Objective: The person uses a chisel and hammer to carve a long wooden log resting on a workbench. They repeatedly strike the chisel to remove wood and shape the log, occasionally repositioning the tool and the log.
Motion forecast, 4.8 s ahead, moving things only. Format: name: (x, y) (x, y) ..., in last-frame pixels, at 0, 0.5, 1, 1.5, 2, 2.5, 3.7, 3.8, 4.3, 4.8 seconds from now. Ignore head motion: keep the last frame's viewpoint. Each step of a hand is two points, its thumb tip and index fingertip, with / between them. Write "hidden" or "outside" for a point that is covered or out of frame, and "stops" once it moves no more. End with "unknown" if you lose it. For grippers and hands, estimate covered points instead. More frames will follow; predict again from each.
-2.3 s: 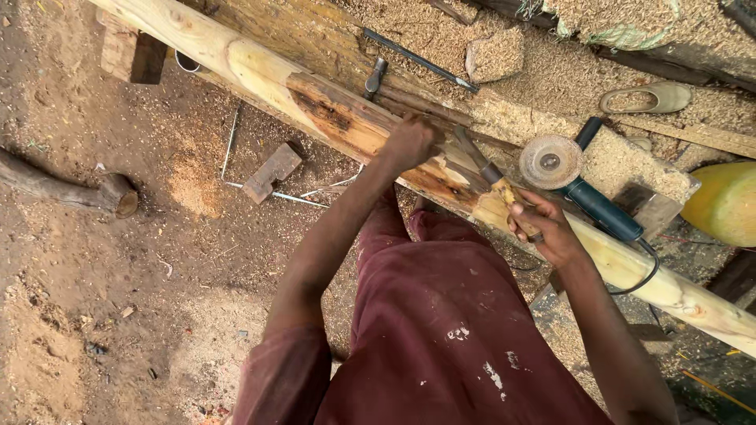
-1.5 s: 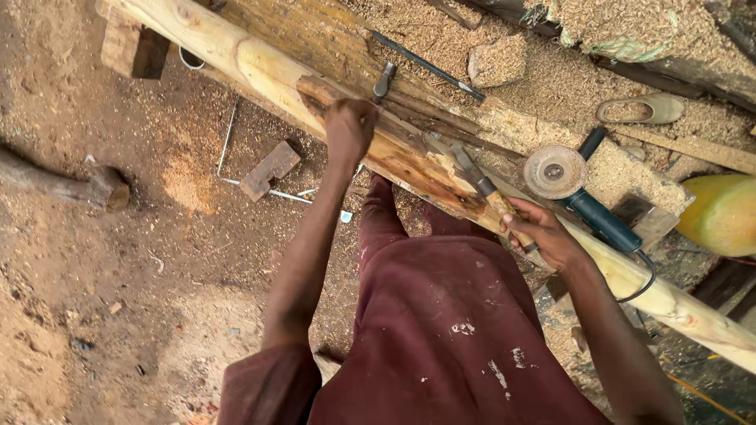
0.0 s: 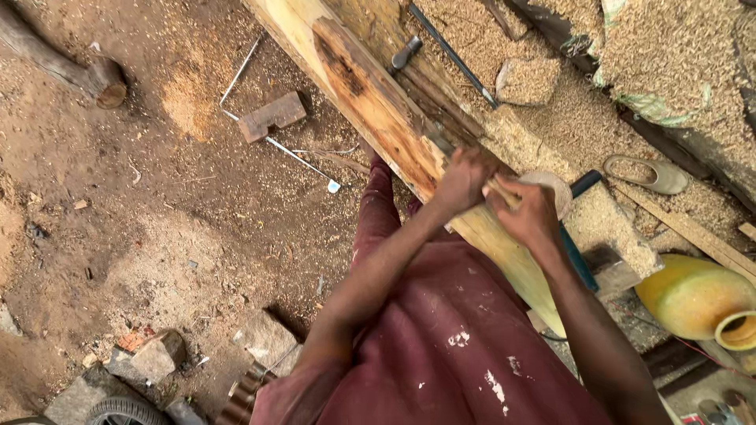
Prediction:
wood-handled chisel: (475, 172) (480, 187) (476, 183) (470, 178) (454, 169) (480, 198) (474, 184) (460, 169) (484, 189) (470, 175)
left hand: (493, 177)/(501, 165) (482, 190)/(490, 177) (484, 206)/(489, 184) (486, 213)/(493, 177) (472, 183)/(483, 153) (489, 217)/(503, 189) (482, 195)/(494, 176) (477, 197)/(490, 172) (493, 222)/(508, 195) (477, 188)/(491, 166)
right hand: (499, 201)/(504, 186) (487, 222)/(497, 194) (486, 219)/(494, 199) (489, 206)/(493, 183) (477, 196)/(478, 179) (491, 211)/(492, 195) (488, 208)/(494, 193) (486, 204)/(487, 189) (494, 206)/(499, 194) (478, 187)/(482, 172)

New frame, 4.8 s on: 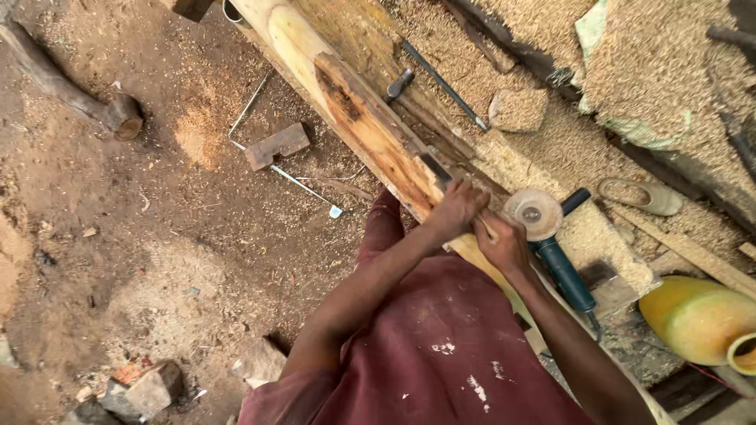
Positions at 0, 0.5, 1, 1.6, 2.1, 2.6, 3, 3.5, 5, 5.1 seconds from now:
wood-handled chisel: (461, 201) (442, 196) (454, 215) (453, 205) (447, 202) (470, 210) (478, 194) (481, 200) (464, 198) (460, 199)
left hand: (469, 213)/(480, 191) (463, 236)/(470, 211) (471, 231)/(477, 212) (465, 239)/(467, 217) (478, 201)/(478, 188) (406, 144)/(409, 126) (421, 147)/(430, 131) (352, 81)/(362, 92) (470, 226)/(491, 182) (469, 212)/(487, 179)
right hand: (468, 211)/(471, 196) (462, 222)/(463, 205) (464, 238)/(462, 222) (462, 237)/(463, 220) (466, 222)/(465, 204) (479, 232)/(485, 213) (491, 230)/(497, 216) (493, 232)/(499, 218) (479, 217)/(480, 205) (479, 217)/(479, 206)

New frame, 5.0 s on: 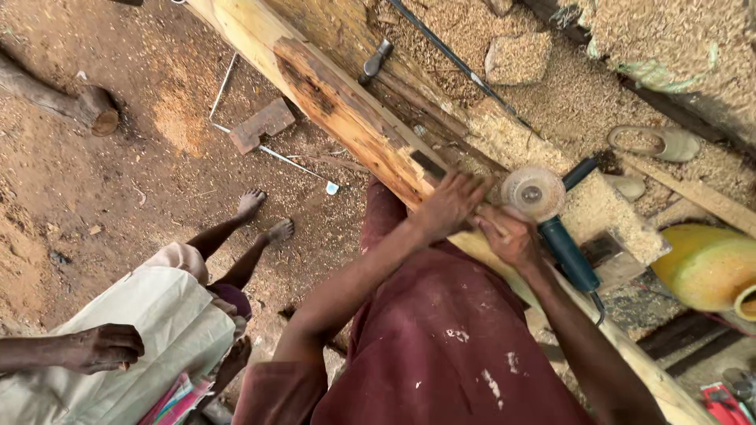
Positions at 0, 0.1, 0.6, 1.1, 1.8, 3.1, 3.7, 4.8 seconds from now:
wood-handled chisel: (461, 195) (456, 194) (458, 201) (465, 201) (468, 207) (460, 193) (444, 191) (444, 206)
left hand: (468, 222)/(489, 177) (466, 206)/(486, 172) (475, 227)/(487, 197) (480, 231)/(493, 193) (486, 230)/(495, 197) (156, 73)/(172, 61) (409, 197)/(426, 164) (457, 242)/(486, 200)
right hand: (477, 216)/(477, 203) (477, 214)/(476, 202) (476, 222)/(475, 208) (482, 223)/(481, 210) (485, 219)/(484, 206) (477, 228)/(478, 207) (463, 230)/(462, 210) (461, 229)/(458, 219)

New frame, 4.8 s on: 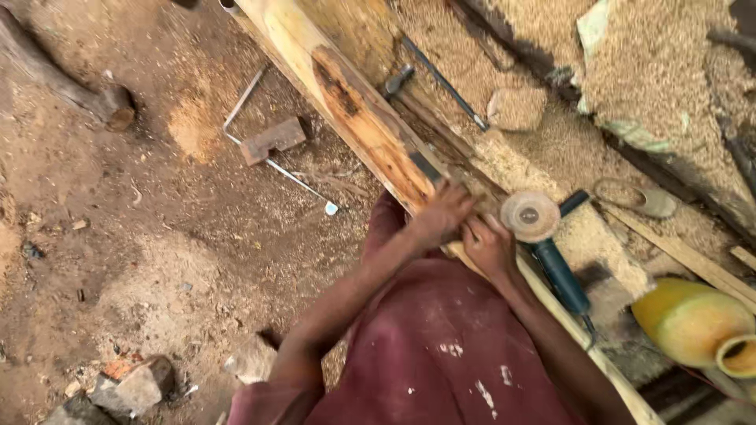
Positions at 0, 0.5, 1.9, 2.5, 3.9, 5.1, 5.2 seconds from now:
wood-handled chisel: (450, 199) (452, 205) (479, 203) (488, 221) (383, 89) (389, 91) (392, 103)
left hand: (459, 238)/(490, 195) (462, 240)/(479, 205) (460, 214)/(458, 173) (404, 135)/(405, 117) (270, 21)/(254, 26) stops
right hand: (465, 222)/(463, 212) (459, 230)/(459, 216) (499, 240)/(504, 222) (502, 270)/(498, 241) (397, 114)/(397, 92) (411, 117)/(405, 95) (412, 119)/(404, 97)

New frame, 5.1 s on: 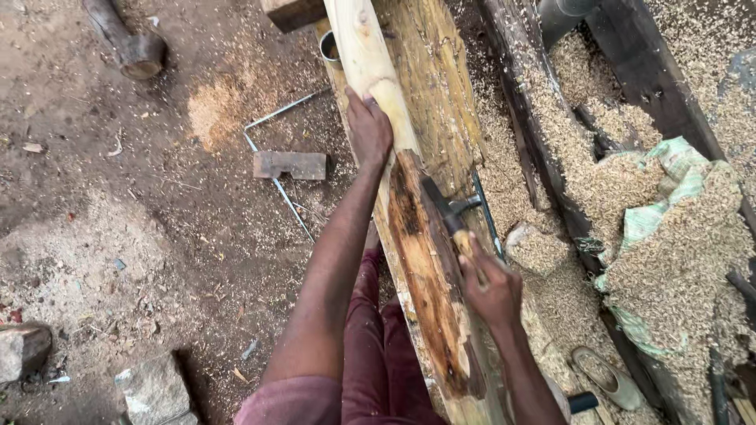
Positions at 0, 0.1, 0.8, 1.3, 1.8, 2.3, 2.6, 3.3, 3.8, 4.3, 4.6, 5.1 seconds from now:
wood-handled chisel: (455, 227) (453, 241) (445, 212) (448, 224) (457, 252) (456, 225) (450, 214) (466, 261) (441, 205) (458, 256) (444, 229) (456, 246)
left hand: (367, 97)/(346, 89) (367, 99)/(344, 90) (366, 109)/(346, 96) (368, 101)/(342, 90) (367, 84)/(342, 81) (365, 92)/(344, 88) (363, 95)/(343, 90) (364, 98)/(347, 94) (364, 112)/(345, 109) (365, 93)/(339, 89) (368, 91)/(347, 87) (364, 101)/(349, 101)
right hand: (467, 264)/(471, 239) (468, 267)/(469, 242) (460, 251)/(461, 225) (459, 259)/(466, 236) (469, 273)/(472, 249) (468, 272)/(472, 245) (469, 267)/(474, 242) (473, 284)/(475, 262) (463, 258)/(467, 236) (467, 287)/(473, 265) (460, 266)/(464, 247) (470, 277)/(474, 257)

